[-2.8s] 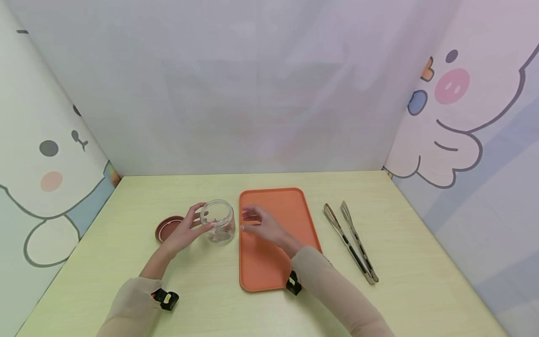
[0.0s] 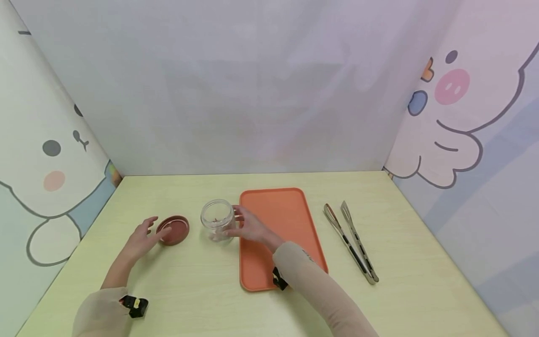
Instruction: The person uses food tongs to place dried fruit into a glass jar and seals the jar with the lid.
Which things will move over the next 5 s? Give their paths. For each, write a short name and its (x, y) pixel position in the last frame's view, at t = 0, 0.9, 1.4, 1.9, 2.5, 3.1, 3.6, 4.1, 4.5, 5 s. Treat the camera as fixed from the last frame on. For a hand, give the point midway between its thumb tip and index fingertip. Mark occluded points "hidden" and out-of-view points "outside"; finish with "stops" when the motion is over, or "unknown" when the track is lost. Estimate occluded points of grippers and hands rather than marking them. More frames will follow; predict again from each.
clear glass jar: (219, 223) (219, 222) (219, 222) (220, 221) (225, 216) (239, 214) (246, 218) (250, 220) (250, 223) (250, 226)
dark red jar lid: (173, 230) (173, 230) (173, 230) (172, 230) (170, 227) (173, 217) (179, 217) (183, 217) (186, 216) (199, 220)
left hand: (158, 225) (164, 234) (165, 237) (164, 236) (161, 230) (164, 219) (172, 215) (177, 213) (180, 213) (197, 216)
right hand: (224, 221) (218, 223) (218, 223) (219, 221) (225, 216) (237, 213) (246, 216) (250, 219) (251, 224) (250, 230)

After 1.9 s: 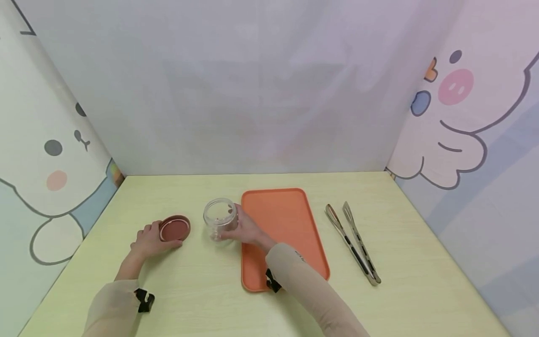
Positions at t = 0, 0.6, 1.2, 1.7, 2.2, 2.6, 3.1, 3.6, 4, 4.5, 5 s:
clear glass jar: (221, 221) (227, 216) (240, 214) (248, 218) (252, 220) (252, 223) (252, 227) (255, 229) (257, 230) stops
dark red jar lid: (174, 229) (172, 227) (174, 217) (181, 217) (184, 217) (188, 216) (201, 220) (214, 223) (224, 226) (233, 228) (237, 230)
left hand: (166, 236) (163, 230) (166, 219) (174, 215) (179, 213) (182, 213) (199, 216) (213, 219) (224, 221) (232, 224) (237, 224)
right hand: (221, 221) (227, 216) (239, 213) (247, 216) (251, 219) (253, 225) (252, 230) (254, 233) stops

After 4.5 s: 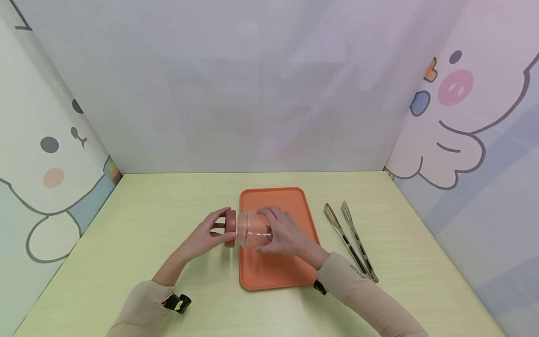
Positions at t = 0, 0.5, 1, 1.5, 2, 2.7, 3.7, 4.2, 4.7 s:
dark red jar lid: (231, 227) (236, 229) (238, 229) (240, 230) stops
left hand: (231, 223) (235, 224) (237, 224) (239, 228) (241, 230) (238, 222) (240, 231) (241, 233) (238, 223)

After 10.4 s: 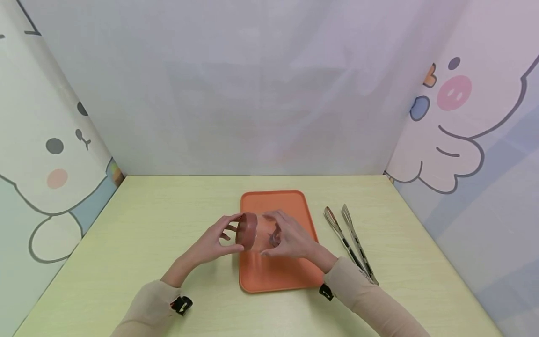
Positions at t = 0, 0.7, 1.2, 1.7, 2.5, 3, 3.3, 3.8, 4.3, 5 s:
clear glass jar: (264, 234) (263, 232) (262, 231) (258, 229) (255, 229) (246, 231) (241, 233) (230, 234) (222, 233) (215, 231)
dark red jar lid: (247, 231) (248, 226) (250, 223) (250, 218) (249, 216) (244, 218) (238, 220) (229, 221) (219, 220) (213, 218)
left hand: (242, 234) (240, 237) (241, 233) (239, 227) (236, 223) (230, 222) (224, 223) (215, 225) (205, 223) (198, 221)
right hand: (261, 236) (263, 233) (262, 231) (262, 226) (262, 219) (255, 222) (250, 223) (239, 224) (229, 224) (221, 222)

